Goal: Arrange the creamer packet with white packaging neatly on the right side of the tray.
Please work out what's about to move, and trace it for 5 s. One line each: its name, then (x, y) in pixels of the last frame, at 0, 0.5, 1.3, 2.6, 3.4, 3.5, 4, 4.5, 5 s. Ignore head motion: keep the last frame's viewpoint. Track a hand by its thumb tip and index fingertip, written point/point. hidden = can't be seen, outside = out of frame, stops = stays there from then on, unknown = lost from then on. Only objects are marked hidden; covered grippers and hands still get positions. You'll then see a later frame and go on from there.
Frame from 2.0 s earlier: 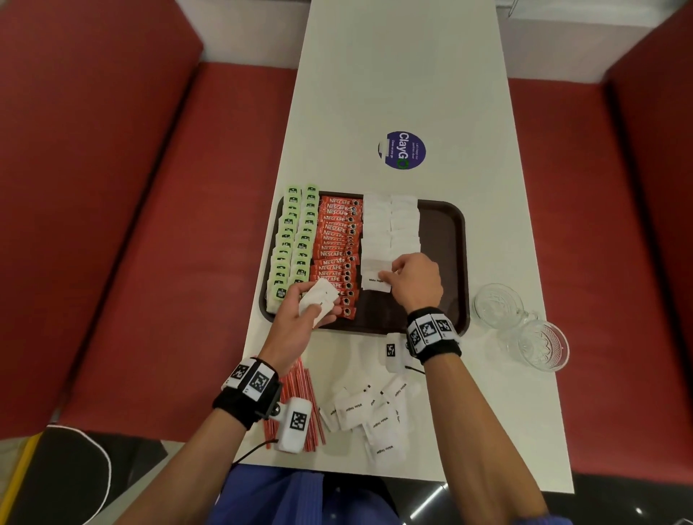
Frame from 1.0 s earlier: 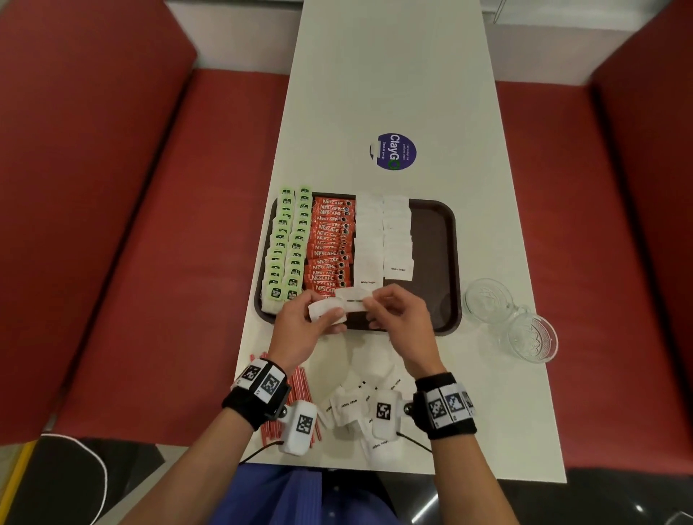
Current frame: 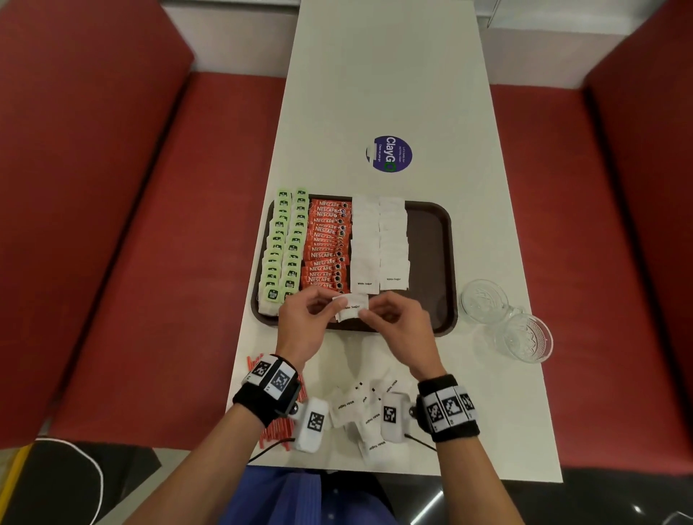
small stack of white creamer packets: (351, 306) (394, 289) (394, 291) (394, 291) (394, 291) (394, 291) (394, 291) (394, 291) hidden
small stack of white creamer packets: hidden hidden (363, 401) (353, 363) (305, 322) (304, 321) (321, 321) (361, 322) (393, 302)
left hand: (344, 299)/(340, 299) (321, 335)/(323, 333) (356, 408)/(344, 379) (364, 361)/(362, 345) (306, 332)/(290, 300) (308, 330)/(293, 304) (332, 324)/(328, 313) (350, 321)/(345, 323) (368, 307)/(369, 292)
right hand: (359, 311)/(367, 310) (401, 293)/(409, 294) (383, 395)/(398, 371) (382, 380)/(387, 372) (372, 293)/(379, 287) (374, 289)/(381, 284) (334, 321)/(344, 322) (370, 330)/(375, 327) (398, 300)/(413, 293)

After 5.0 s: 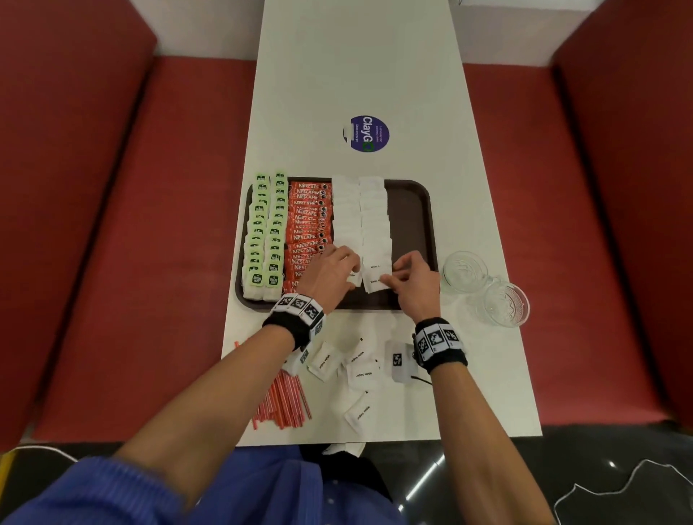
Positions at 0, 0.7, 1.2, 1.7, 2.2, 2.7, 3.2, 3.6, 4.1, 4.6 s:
white creamer packet: (324, 362) (324, 362) (324, 362) (334, 356) (357, 327) (321, 294) (305, 296) (325, 292) (382, 288) (379, 291)
white creamer packet: hidden hidden hidden (362, 360) (365, 332) (350, 293) stops
left hand: (352, 286)/(353, 270) (358, 283)/(356, 267) (339, 338)/(343, 333) (331, 356)/(334, 344) (337, 311)/(349, 320) (316, 301)/(321, 294) (301, 303)/(292, 283) (320, 300)/(303, 277) (328, 334)/(328, 330) (362, 356)/(350, 335)
right hand: (382, 277)/(397, 269) (392, 273)/(400, 271) (371, 331)/(382, 322) (367, 372)/(370, 368) (372, 342)/(368, 330) (361, 300)/(372, 300) (357, 285)/(362, 284) (329, 294)/(337, 289) (385, 290)/(400, 282) (370, 328)/(384, 325)

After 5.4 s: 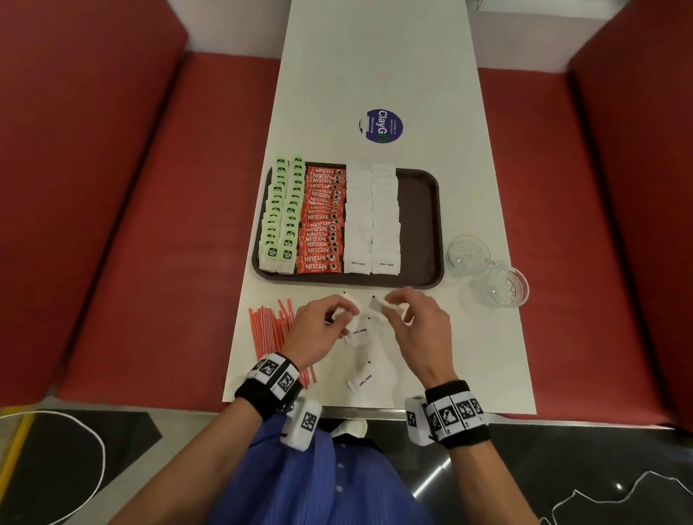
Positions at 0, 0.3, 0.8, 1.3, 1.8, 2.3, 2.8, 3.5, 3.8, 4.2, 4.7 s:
white creamer packet: (346, 306) (348, 286) (329, 260) (329, 266) (358, 268) (386, 271) stops
white creamer packet: (383, 306) (363, 294) (371, 265) (357, 270) (359, 268) stops
white creamer packet: hidden (358, 331) (358, 331) (358, 331) (358, 331) (358, 331) (358, 331) (363, 329) (364, 327) (362, 328) (368, 292)
white creamer packet: hidden (363, 380) (363, 380) (363, 380) (363, 380) (363, 380) (363, 380) (363, 380) (370, 383) (403, 340) (386, 307)
left hand: (349, 311)/(355, 310) (354, 277)/(359, 289) (327, 268)/(336, 253) (326, 272)/(313, 251) (351, 282)/(345, 279) (360, 271)/(362, 262) (359, 270)/(365, 258) (362, 327)/(360, 317) (361, 335)/(361, 316) (372, 328)/(362, 322) (378, 306)/(371, 291)
right hand: (386, 310)/(390, 303) (366, 306)/(364, 296) (372, 271)/(384, 261) (361, 270)/(375, 259) (363, 267)/(369, 273) (388, 272)/(394, 259) (384, 276)/(383, 267) (371, 362)/(368, 344) (375, 391)/(375, 367) (398, 343)/(399, 338) (383, 318)/(382, 302)

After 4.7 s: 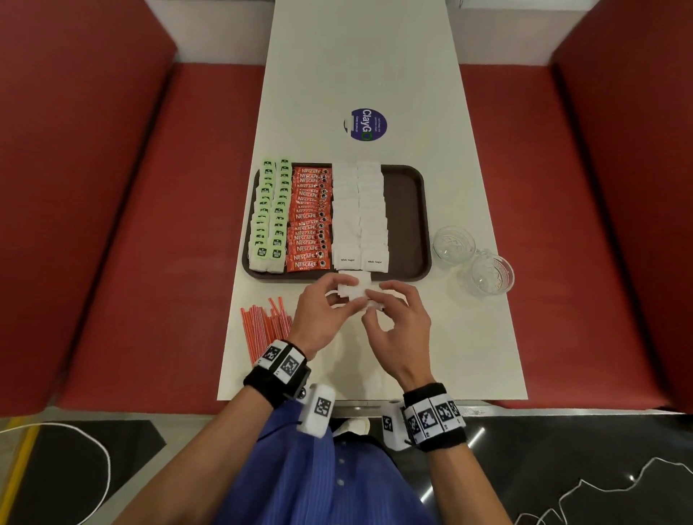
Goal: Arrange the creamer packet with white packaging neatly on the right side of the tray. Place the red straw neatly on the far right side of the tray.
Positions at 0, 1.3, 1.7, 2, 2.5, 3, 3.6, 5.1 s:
white creamer packet: (353, 285) (334, 263) (381, 259) (377, 266) stops
white creamer packet: (371, 298) hidden (347, 265) stops
bundle of red straws: hidden hidden hidden hidden hidden hidden (282, 344) (309, 300)
left hand: (364, 297)/(357, 283) (332, 272)/(322, 251) (339, 279)/(342, 274) (350, 266)/(357, 258) (347, 266)/(356, 258) (351, 263)/(357, 253) (242, 327)/(238, 324) (304, 275)/(308, 269)
right hand: (369, 309)/(368, 294) (346, 263)/(350, 263) (389, 264)/(395, 264) (381, 269)/(392, 263) (371, 265)/(375, 257) (369, 263)/(375, 257) (297, 328)/(313, 324) (312, 319)/(321, 303)

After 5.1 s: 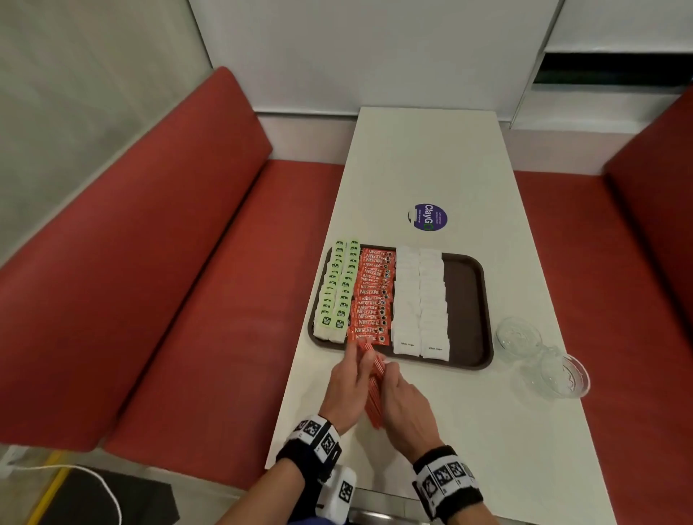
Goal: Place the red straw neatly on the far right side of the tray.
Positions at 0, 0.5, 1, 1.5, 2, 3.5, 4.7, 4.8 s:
bundle of red straws: (372, 373) (412, 355) (419, 422) (419, 417) (427, 332) (454, 270) (462, 286) (462, 286)
bundle of red straws: (374, 409) (374, 409) (374, 409) (374, 409) (374, 409) (374, 409) (385, 359) (383, 359)
left hand: (373, 348)/(375, 342) (411, 353)/(423, 349) (426, 393)/(447, 384) (419, 393)/(444, 386) (434, 320)/(440, 311) (347, 353)/(353, 347) (350, 379)/(357, 365) (352, 379)/(359, 366)
right hand: (370, 395)/(381, 379) (410, 354)/(387, 367) (417, 391)/(406, 390) (416, 397)/(408, 401) (426, 358)/(426, 362) (456, 281)/(474, 270) (384, 408)/(388, 405) (380, 409)/(386, 405)

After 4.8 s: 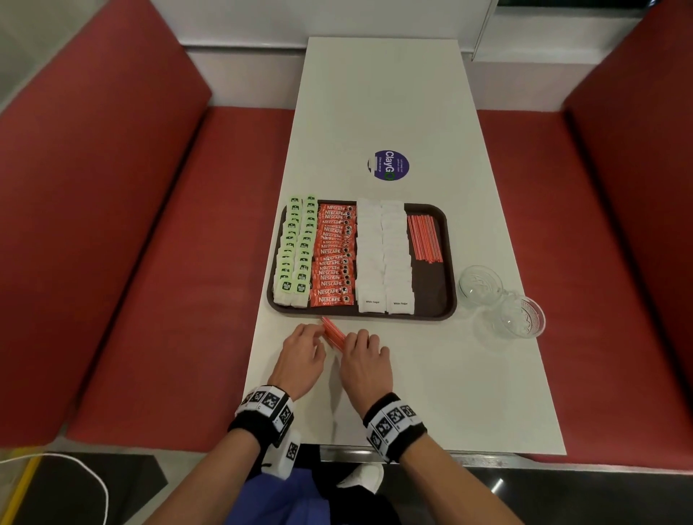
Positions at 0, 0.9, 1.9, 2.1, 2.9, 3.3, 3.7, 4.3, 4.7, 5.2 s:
bundle of red straws: (335, 334) (335, 338) (365, 343) (364, 333) hidden hidden hidden (442, 252) (442, 254) (448, 260)
left hand: (317, 343)/(324, 329) (321, 344)/(325, 341) (377, 343)/(379, 337) (377, 334)/(374, 323) (381, 315)/(382, 330) (380, 321)/(387, 329) (367, 300)/(368, 327) (433, 246)/(432, 273) (435, 271)/(432, 278) (436, 275)/(436, 279)
right hand: (348, 368)/(353, 364) (358, 365)/(364, 356) (360, 336)/(362, 332) (358, 329)/(353, 328) (344, 319)/(352, 335) (341, 323)/(346, 327) (345, 332)/(349, 342) (430, 295)/(439, 290) (431, 291)/(440, 288) (443, 329)/(435, 307)

